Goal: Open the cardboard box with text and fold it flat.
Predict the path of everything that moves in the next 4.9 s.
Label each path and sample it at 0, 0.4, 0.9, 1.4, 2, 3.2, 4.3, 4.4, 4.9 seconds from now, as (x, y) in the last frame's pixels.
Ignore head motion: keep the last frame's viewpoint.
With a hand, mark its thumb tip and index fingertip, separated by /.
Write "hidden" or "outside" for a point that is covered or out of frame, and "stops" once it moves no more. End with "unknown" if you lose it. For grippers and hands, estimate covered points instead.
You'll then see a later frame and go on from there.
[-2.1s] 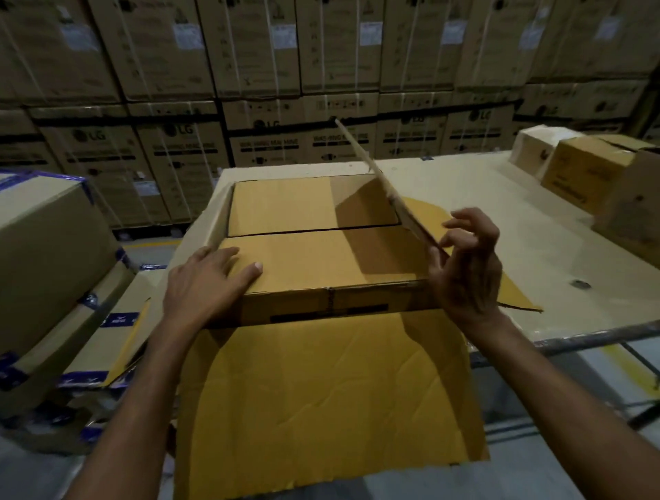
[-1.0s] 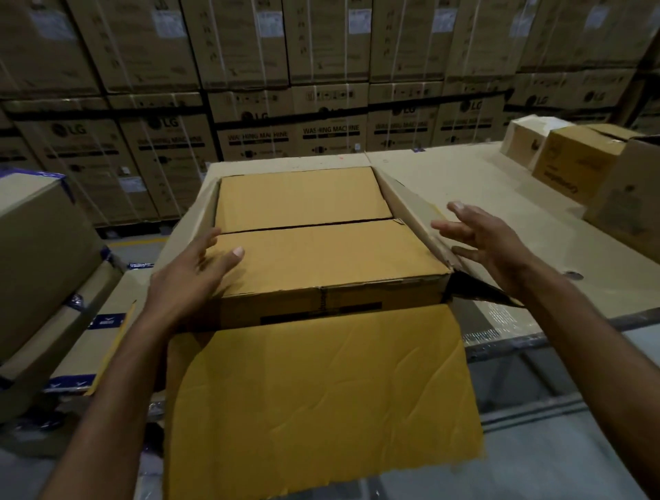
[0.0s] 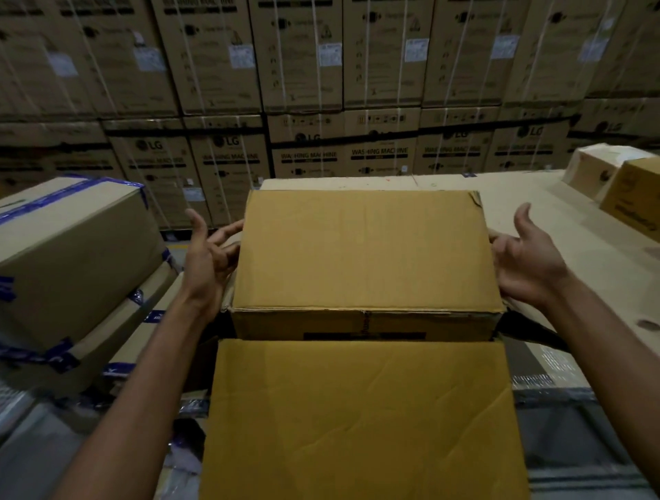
yellow-brown cardboard box with plain flaps: (363, 273) (362, 278) (355, 310) (355, 301) (354, 288) (352, 274) (354, 293) (354, 295) (361, 301)
left hand: (194, 215)/(246, 228) (185, 239)/(244, 272) (269, 323)/(277, 281) (287, 268)/(274, 213) (293, 256)/(280, 190) (290, 217)/(284, 174) (261, 253)/(247, 228) (260, 252)/(249, 228) (368, 277)/(360, 254)
right hand: (530, 201)/(457, 226) (555, 227)/(485, 252) (480, 355)/(440, 295) (433, 269)/(443, 209) (415, 249)/(405, 218) (419, 209)/(404, 167) (462, 271)/(467, 240) (460, 272)/(465, 242) (500, 317)/(506, 292)

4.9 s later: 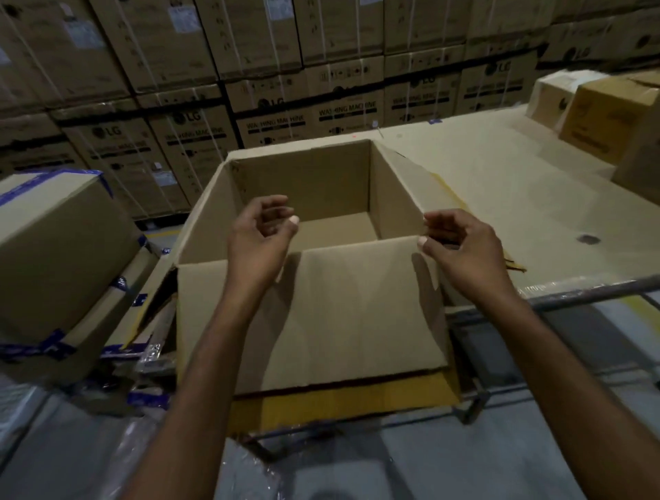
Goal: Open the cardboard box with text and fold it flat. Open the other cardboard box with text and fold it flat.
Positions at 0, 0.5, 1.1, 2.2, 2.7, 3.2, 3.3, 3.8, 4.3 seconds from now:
Harpic cardboard box with blue HANDLE WITH CARE text: (641, 155) (641, 155) (641, 155) (641, 155) outside outside outside outside outside
left hand: (294, 218)/(286, 198) (572, 373)/(554, 341) outside outside outside outside outside outside outside
right hand: (420, 240)/(424, 216) (654, 365)/outside outside outside outside outside outside outside outside

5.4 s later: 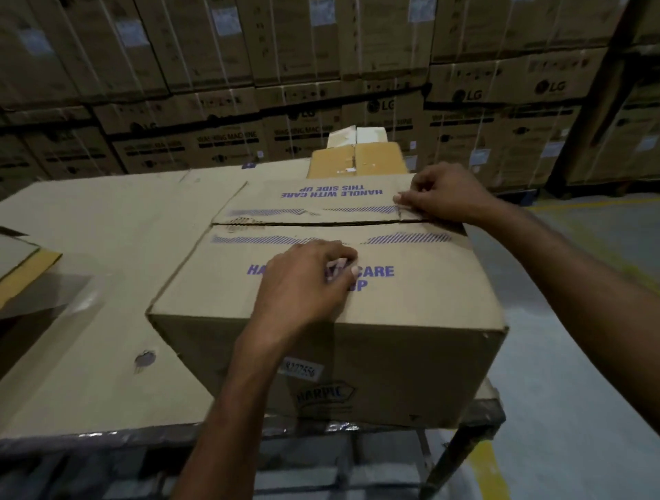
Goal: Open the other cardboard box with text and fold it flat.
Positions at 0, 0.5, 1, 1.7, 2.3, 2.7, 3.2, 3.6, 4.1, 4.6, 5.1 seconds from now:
Harpic cardboard box with blue HANDLE WITH CARE text: (335, 294) (363, 268) (395, 271) (417, 269) (398, 273) (403, 247) (265, 276) outside (65, 318) (55, 393) (38, 401)
left hand: (357, 265)/(358, 246) (359, 242)/(354, 236) (403, 263)/(321, 314) (407, 298)/(341, 314) (363, 290)/(301, 331) (393, 306)/(315, 303) outside unknown
right hand: (395, 196)/(409, 203) (384, 189)/(378, 180) (405, 187)/(391, 189) (434, 191)/(415, 193) (419, 196)/(392, 196) (447, 204)/(420, 184) (407, 290)/(384, 221) (282, 268)/(277, 172) (182, 258)/(180, 223) (151, 334)/(152, 297) (160, 419)/(152, 307)

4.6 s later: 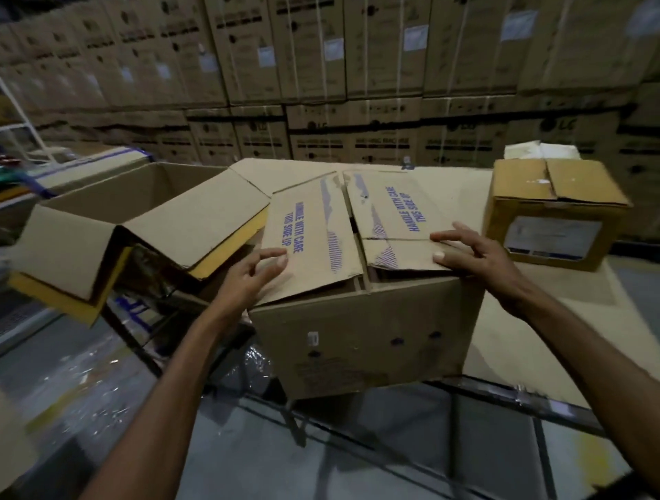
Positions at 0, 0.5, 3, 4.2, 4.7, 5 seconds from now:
Harpic cardboard box with blue HANDLE WITH CARE text: (361, 278) (362, 277) outside (13, 146) (64, 177) (73, 180)
left hand: (288, 265)/(288, 256) (299, 314)/(286, 264) outside outside (37, 180)/(44, 167) (46, 197)/(52, 183)
right hand: (434, 257)/(428, 235) (441, 312)/(440, 239) (16, 121)/(27, 83) (25, 142)/(39, 112) (84, 193)/(99, 173) (90, 209)/(105, 190)

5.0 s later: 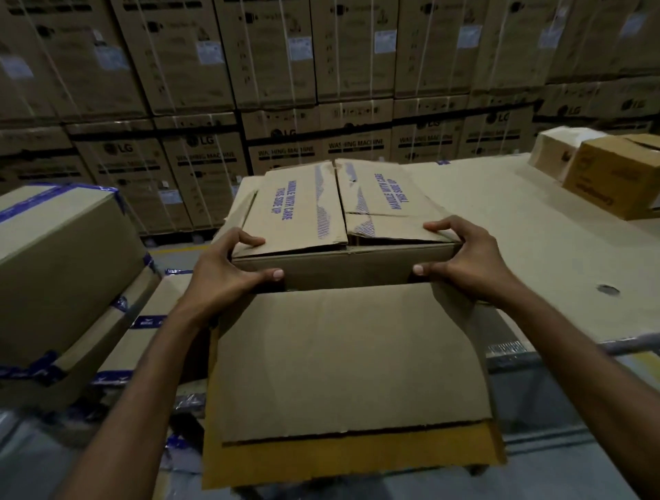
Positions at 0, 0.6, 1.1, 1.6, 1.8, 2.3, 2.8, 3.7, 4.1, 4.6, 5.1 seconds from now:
Harpic cardboard box with blue HANDLE WITH CARE text: (342, 229) (338, 226) (326, 225) (308, 224) (306, 231) (326, 225) (345, 230) (341, 230) (343, 227) (343, 259) (345, 266)
left hand: (280, 274)/(261, 247) (283, 249)/(275, 225) (258, 248)/(247, 223) (211, 235)/(182, 216) (206, 244)/(186, 235) (259, 230)/(246, 224) (263, 228)/(251, 222) (242, 169)/(257, 192) (228, 199)/(246, 218) (268, 291)/(286, 250) (302, 218)/(300, 172)
right hand: (414, 269)/(425, 231) (392, 245)/(399, 207) (335, 229)/(338, 208) (349, 238)/(367, 208) (346, 239)/(364, 210) (442, 232)/(440, 220) (450, 237)/(499, 199) (491, 157)/(448, 188) (483, 190)/(451, 220) (461, 290)/(436, 250) (384, 208)/(380, 159)

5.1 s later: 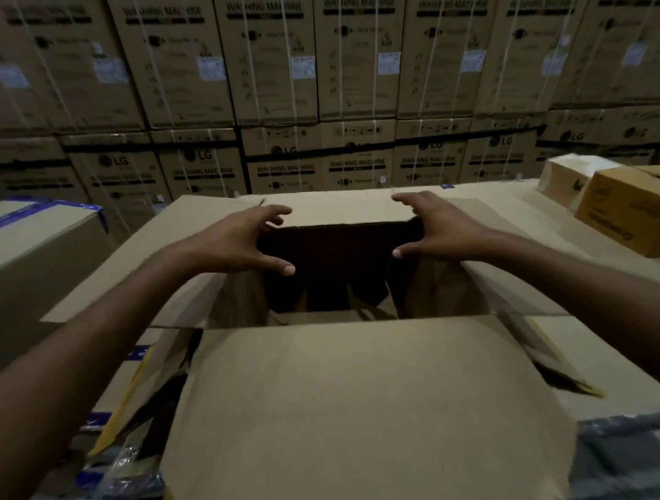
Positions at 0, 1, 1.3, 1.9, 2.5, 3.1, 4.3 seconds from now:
Harpic cardboard box with blue HANDLE WITH CARE text: (345, 325) (340, 246) (338, 266) (338, 272) (349, 303) (370, 332) (556, 342)
left hand: (294, 265)/(294, 206) (286, 184)/(289, 147) (291, 217)/(289, 174) (289, 213)/(282, 188) (297, 287)/(279, 250) (322, 346)/(318, 326) outside
right hand: (393, 250)/(389, 193) (373, 192)/(360, 148) (373, 215)/(359, 171) (371, 215)/(364, 187) (411, 283)/(424, 239) (490, 342)/(490, 310) outside

